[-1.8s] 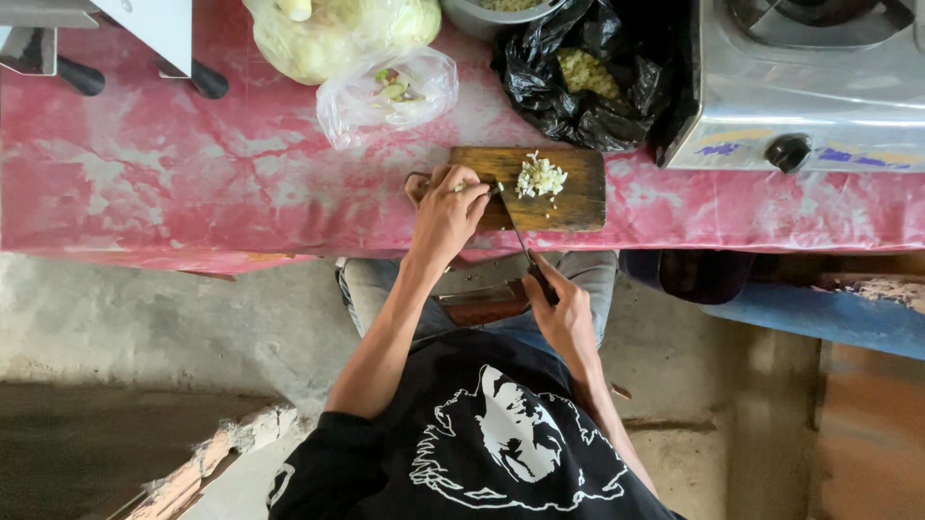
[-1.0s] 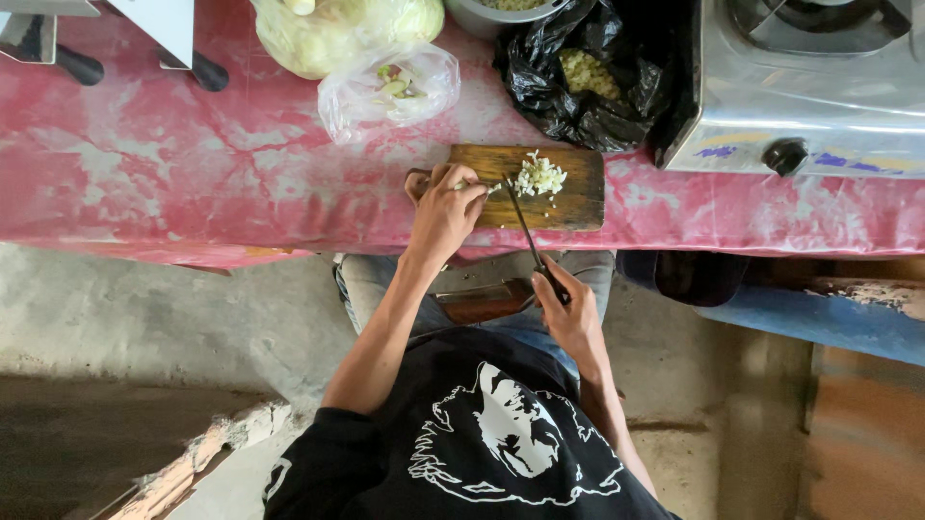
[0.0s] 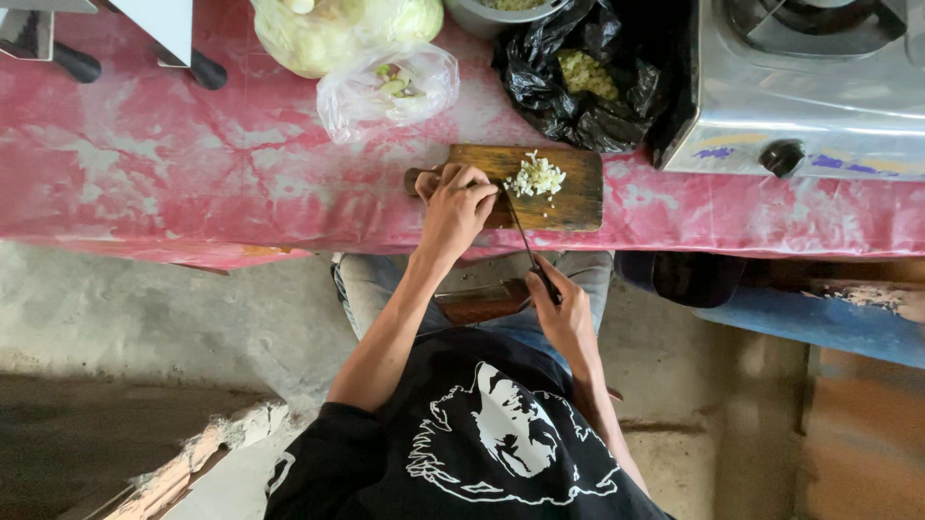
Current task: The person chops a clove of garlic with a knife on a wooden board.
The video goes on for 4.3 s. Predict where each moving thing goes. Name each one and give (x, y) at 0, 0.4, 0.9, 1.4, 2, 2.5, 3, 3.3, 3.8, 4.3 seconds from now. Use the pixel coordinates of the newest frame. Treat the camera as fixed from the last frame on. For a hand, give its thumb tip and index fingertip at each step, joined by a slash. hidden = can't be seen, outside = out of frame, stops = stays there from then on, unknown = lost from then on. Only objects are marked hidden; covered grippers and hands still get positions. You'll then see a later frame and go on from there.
black-handled kitchen knife: (528, 246) (524, 249) (530, 247) (532, 244) (538, 244) (533, 245) (529, 246) (532, 245) (549, 237) (541, 243)
garlic clove: (497, 189) (494, 190) (498, 193) (496, 190) (466, 198) (493, 193) (495, 196) (494, 196) (501, 192) (506, 192)
left hand: (493, 197)/(494, 193) (489, 199)/(491, 193) (489, 199)/(489, 195) (489, 197)/(490, 191) (477, 213)/(470, 196) (489, 205)/(489, 199) (489, 204)/(489, 201) (487, 205)/(487, 202) (492, 202)/(493, 199) (500, 197)/(501, 195)
right hand: (531, 277)/(537, 256) (530, 283)/(534, 263) (536, 281)/(538, 259) (539, 273)/(534, 254) (542, 273)/(536, 259) (537, 276)/(537, 257) (536, 271)/(534, 253) (546, 267)/(535, 255) (557, 264)/(551, 247) (543, 270)/(551, 250)

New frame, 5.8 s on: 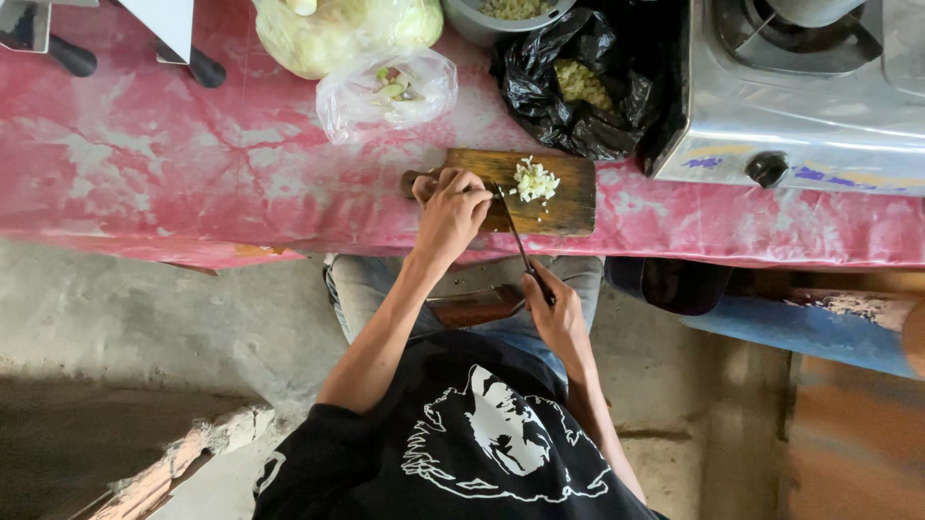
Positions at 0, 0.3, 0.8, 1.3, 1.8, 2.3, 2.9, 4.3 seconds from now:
garlic clove: (493, 195) (493, 194) (493, 193) (481, 192) (469, 191) (456, 190) (451, 183) (491, 204)
left hand: (488, 203)/(488, 199) (488, 201)/(486, 199) (488, 202)/(488, 196) (490, 205)/(494, 189) (490, 212)/(508, 193) (466, 191)/(461, 167) (471, 200)/(466, 183) (486, 211)/(487, 204)

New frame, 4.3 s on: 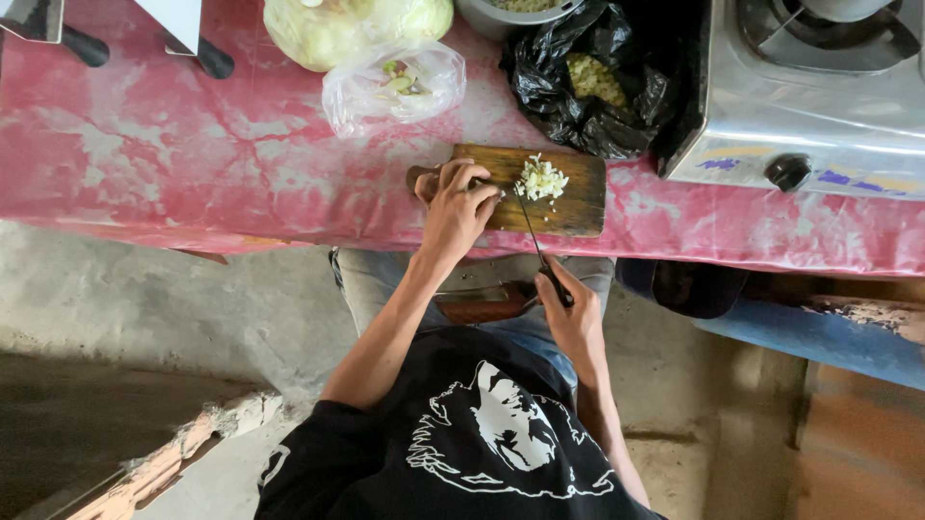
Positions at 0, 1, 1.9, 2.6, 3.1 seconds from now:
garlic clove: (499, 194) (485, 179) stops

